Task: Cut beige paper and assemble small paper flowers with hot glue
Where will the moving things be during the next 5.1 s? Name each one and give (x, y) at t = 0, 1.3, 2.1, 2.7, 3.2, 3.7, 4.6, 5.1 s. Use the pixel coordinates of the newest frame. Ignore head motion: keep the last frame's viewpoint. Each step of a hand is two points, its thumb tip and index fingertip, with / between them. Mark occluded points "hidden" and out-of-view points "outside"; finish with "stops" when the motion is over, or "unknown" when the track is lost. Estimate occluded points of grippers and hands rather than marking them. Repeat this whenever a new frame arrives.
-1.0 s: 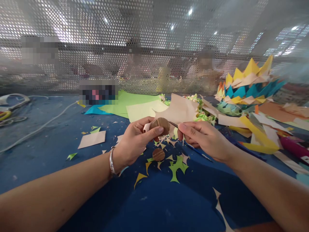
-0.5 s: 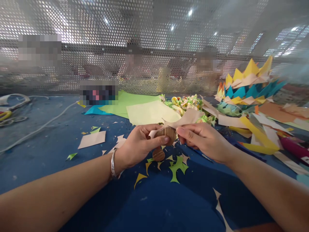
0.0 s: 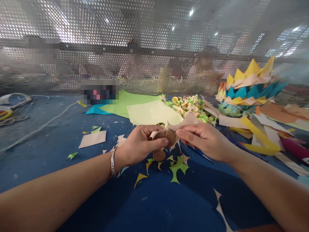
large brown cardboard circle: (166, 138) (165, 141) (161, 130) (165, 133) (166, 136) (167, 137) (167, 138) (167, 140)
small thread snips: (181, 134) (183, 134) (182, 127) (181, 131) (182, 132) (181, 134) stops
beige paper sheet: (182, 124) (184, 127) (175, 128) stops
left hand: (172, 143)/(170, 145) (174, 146)/(170, 144) (171, 132)/(171, 134) (175, 135)/(174, 142) (175, 139)/(174, 146) (175, 142)/(173, 148) (176, 145)/(170, 149) (177, 145)/(165, 154)
right hand: (177, 131)/(189, 146) (171, 141)/(172, 142) (177, 131)/(175, 141) (177, 130)/(182, 145) (177, 132)/(185, 147) (177, 132)/(188, 147) (177, 134)/(189, 147) (178, 135)/(190, 147)

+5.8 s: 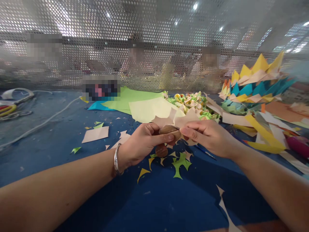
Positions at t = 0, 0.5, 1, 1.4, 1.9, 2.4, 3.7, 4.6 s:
large brown cardboard circle: (170, 134) (170, 134) (170, 134) (170, 136) (168, 131) (165, 127) (169, 134) (169, 135)
left hand: (178, 138)/(174, 144) (178, 138)/(173, 145) (180, 140)/(171, 146) (180, 142)/(170, 147) (178, 136)/(166, 133) (173, 126)/(172, 130) (177, 132)/(177, 139) (177, 135)/(178, 140)
right hand: (180, 131)/(194, 142) (181, 132)/(189, 142) (180, 131)/(194, 142) (180, 132)/(197, 142) (175, 139)/(179, 140) (178, 129)/(181, 140) (179, 128)/(188, 144) (180, 129)/(190, 144)

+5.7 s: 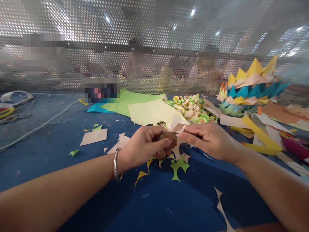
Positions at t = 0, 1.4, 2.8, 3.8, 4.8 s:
large brown cardboard circle: (167, 140) (169, 140) (168, 142) (160, 127) (165, 132)
small thread snips: (183, 135) (184, 135) (186, 136) (183, 126) (181, 130)
beige paper sheet: (177, 131) (175, 132) (173, 135) (168, 132) (168, 132)
left hand: (175, 142)/(176, 145) (177, 143)/(177, 145) (178, 149)/(173, 154) (168, 124)/(160, 123) (171, 132)/(164, 130)
right hand: (180, 135)/(199, 144) (180, 135)/(191, 146) (179, 138)/(192, 148) (181, 125)/(185, 138) (176, 133)/(184, 143)

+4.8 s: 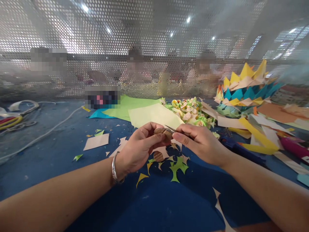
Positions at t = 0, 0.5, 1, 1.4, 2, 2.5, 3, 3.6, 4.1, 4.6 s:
large brown cardboard circle: (163, 135) (164, 138) (164, 136) (166, 139) (169, 171) (164, 178) (160, 182) stops
small thread snips: (178, 132) (178, 133) (177, 133) (181, 127) (183, 130) (181, 145) (181, 149) (181, 150) (183, 143) (183, 138)
beige paper sheet: (169, 142) (169, 142) (169, 142) (169, 142) (169, 142) (169, 142) (169, 142) (169, 142) (168, 126) (167, 118)
left hand: (168, 134)/(161, 133) (171, 137)/(162, 135) (171, 137)/(163, 134) (172, 141)/(166, 134) (176, 187)/(174, 165) (162, 193)/(168, 174) (148, 134)/(148, 129) (146, 128)/(135, 118) (156, 127)/(155, 136) (157, 128)/(156, 132)
right hand: (173, 135)/(182, 144) (173, 137)/(178, 145) (174, 137)/(183, 146) (177, 130)/(191, 141) (175, 134)/(186, 140) (174, 149)/(188, 151) (176, 152)/(188, 154) (177, 155)/(188, 156) (176, 147)/(188, 149) (176, 142)/(187, 143)

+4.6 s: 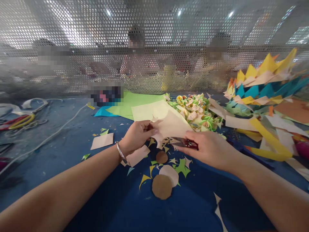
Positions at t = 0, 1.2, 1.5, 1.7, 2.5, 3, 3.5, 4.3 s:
small thread snips: (186, 143) (197, 125) (195, 122) (201, 122) (199, 121) (198, 121) (192, 125) (182, 135)
beige paper sheet: (170, 127) (175, 126) (174, 123) (175, 120) (174, 122) (174, 119) (169, 120) (147, 112)
star-shaped beige paper scrap: hidden (137, 110) (126, 116) (124, 122) stops
left hand: (160, 132)/(159, 135) (138, 113)/(138, 119) (138, 113)/(140, 114) (158, 125)/(155, 118) (161, 133)/(158, 123) (158, 123)/(154, 129) (161, 125)/(160, 131) (149, 116)/(153, 119)
right hand: (179, 147)/(190, 148) (189, 129)/(194, 133) (190, 127)/(192, 130) (192, 125)/(194, 128) (190, 126)/(192, 129) (189, 125)/(190, 126) (182, 128)/(183, 130) (173, 140)/(175, 140)

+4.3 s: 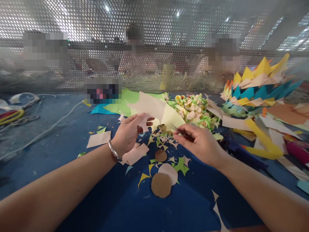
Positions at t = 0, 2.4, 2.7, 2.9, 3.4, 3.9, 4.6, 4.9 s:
beige paper sheet: (148, 110) (170, 126) (171, 127) (171, 127) (167, 124) (167, 126) (164, 127) (159, 116)
small brown cardboard circle: (161, 155) hidden (168, 139) (168, 139) (167, 134) (168, 137) (167, 139) (160, 130)

